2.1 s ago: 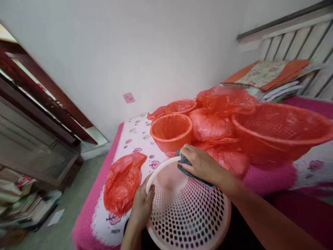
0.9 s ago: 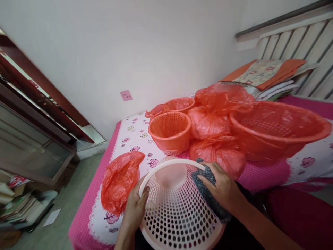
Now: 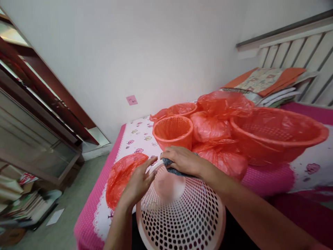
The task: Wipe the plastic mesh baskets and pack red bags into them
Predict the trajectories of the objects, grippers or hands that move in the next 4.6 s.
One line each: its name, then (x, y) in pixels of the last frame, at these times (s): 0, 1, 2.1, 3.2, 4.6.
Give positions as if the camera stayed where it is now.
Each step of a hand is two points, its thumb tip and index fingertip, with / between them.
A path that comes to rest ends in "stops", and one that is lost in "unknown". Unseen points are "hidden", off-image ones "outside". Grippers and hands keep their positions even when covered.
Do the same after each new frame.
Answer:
pale pink mesh basket: (178, 205) (181, 199) (175, 202) (180, 203) (175, 199)
dark grey cleaning cloth: hidden (191, 169) (207, 198) (183, 169) (201, 189)
left hand: (158, 170)/(159, 158) (160, 166)/(162, 157) (155, 168)/(157, 161) (164, 164)/(168, 168) (157, 163)/(163, 161)

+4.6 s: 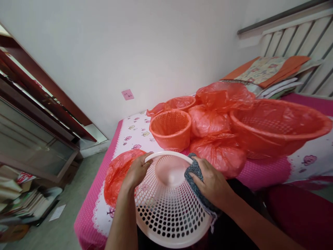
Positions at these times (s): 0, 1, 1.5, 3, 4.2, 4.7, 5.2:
pale pink mesh basket: (172, 197) (178, 202) (176, 200) (173, 197) (170, 200) (168, 191) (158, 189)
dark grey cleaning cloth: (199, 186) (176, 159) (176, 157) (208, 195) (209, 203) (211, 196) (186, 205)
left hand: (154, 160)/(160, 158) (154, 164)/(157, 157) (152, 162)/(156, 159) (150, 157)/(151, 154) (130, 215)/(130, 201) unknown
right hand: (193, 171)/(190, 158) (176, 156)/(167, 153) (174, 156)/(169, 148) (204, 180)/(203, 171) (204, 185)/(201, 176) (207, 180)/(204, 170) (182, 205)/(178, 182)

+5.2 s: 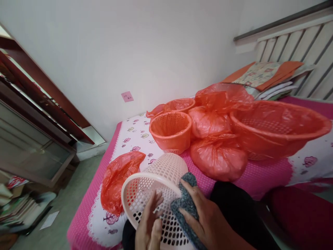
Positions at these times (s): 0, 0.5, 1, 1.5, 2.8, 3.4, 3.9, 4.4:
pale pink mesh basket: (159, 192) (158, 187) (165, 184) (165, 187) (171, 184) (171, 177) stops
dark grey cleaning cloth: (188, 208) (181, 223) (183, 226) (203, 214) (212, 209) (213, 206) (206, 217) (196, 225)
right hand: (184, 209)/(180, 183) (183, 231)/(170, 201) (183, 207)/(179, 192) (201, 185)/(199, 182) (207, 183)/(201, 182) (208, 182)/(203, 180) (202, 200)/(194, 197) (201, 212)/(190, 200)

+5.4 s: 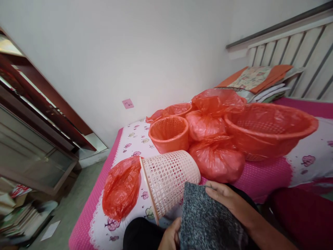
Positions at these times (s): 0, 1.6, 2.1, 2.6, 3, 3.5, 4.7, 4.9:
dark grey cleaning cloth: (207, 219) (193, 224) (188, 228) (193, 221) (189, 222) (187, 228) (161, 192) (159, 195)
right hand: (204, 187)/(202, 194) (198, 203)/(186, 207) (192, 222)/(181, 211) (192, 204)/(192, 205) (190, 220)/(186, 211) (193, 230)/(184, 196) (169, 187)/(164, 186) (166, 200)/(156, 188)

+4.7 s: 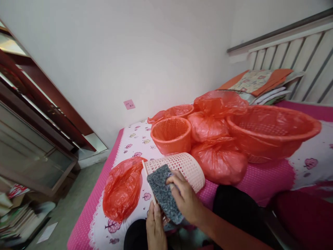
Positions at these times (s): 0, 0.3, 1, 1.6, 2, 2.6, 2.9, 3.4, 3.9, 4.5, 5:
pale pink mesh basket: (173, 183) (172, 182) (172, 185) (173, 186) (173, 190) (174, 180) (175, 181) (176, 182) (176, 182) (174, 184) (173, 184)
dark grey cleaning cloth: (165, 193) (162, 196) (168, 173) (199, 172) (207, 183) (200, 191) (179, 208) (175, 203) (172, 193) (190, 173) (207, 175)
left hand: (156, 204)/(156, 197) (156, 210)/(155, 203) (161, 213)/(160, 208) (161, 214)/(162, 210) (158, 200)/(156, 193) (163, 200)/(161, 192) (162, 208)/(163, 202) (161, 214)/(161, 208) (159, 206)/(163, 202) (163, 207)/(164, 202) (162, 209)/(163, 203)
right hand: (173, 188)/(167, 187) (169, 201)/(159, 189) (173, 174)/(165, 164) (200, 169)/(196, 161) (209, 180)/(204, 171) (201, 189)/(197, 179) (185, 213)/(177, 199) (180, 206)/(170, 192) (177, 192)/(167, 180) (195, 172)/(188, 163) (211, 173)/(206, 165)

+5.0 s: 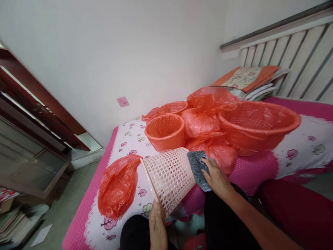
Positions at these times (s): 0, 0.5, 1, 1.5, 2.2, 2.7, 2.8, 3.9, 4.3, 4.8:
pale pink mesh basket: (168, 179) (167, 178) (167, 177) (171, 180) (170, 177) (171, 180) (171, 181) (170, 181) (164, 173) (164, 175)
dark grey cleaning cloth: (200, 169) (203, 177) (203, 179) (187, 188) (163, 190) (166, 180) (171, 175) (207, 177) (203, 180) (199, 183)
left hand: (156, 204)/(158, 198) (157, 201)/(162, 192) (157, 186)/(157, 177) (165, 202)/(165, 184) (163, 205)/(164, 187) (164, 208)/(165, 190) (165, 210)/(166, 191) (165, 203)/(162, 187) (159, 188)/(154, 174) (160, 193)/(156, 181)
right hand: (203, 168)/(199, 160) (205, 176)/(203, 168) (206, 178)/(203, 170) (193, 187)/(182, 177) (168, 192)/(159, 181) (169, 178)/(162, 169) (174, 173)/(168, 164) (208, 173)/(207, 166) (204, 176)/(203, 168) (199, 178)/(199, 171)

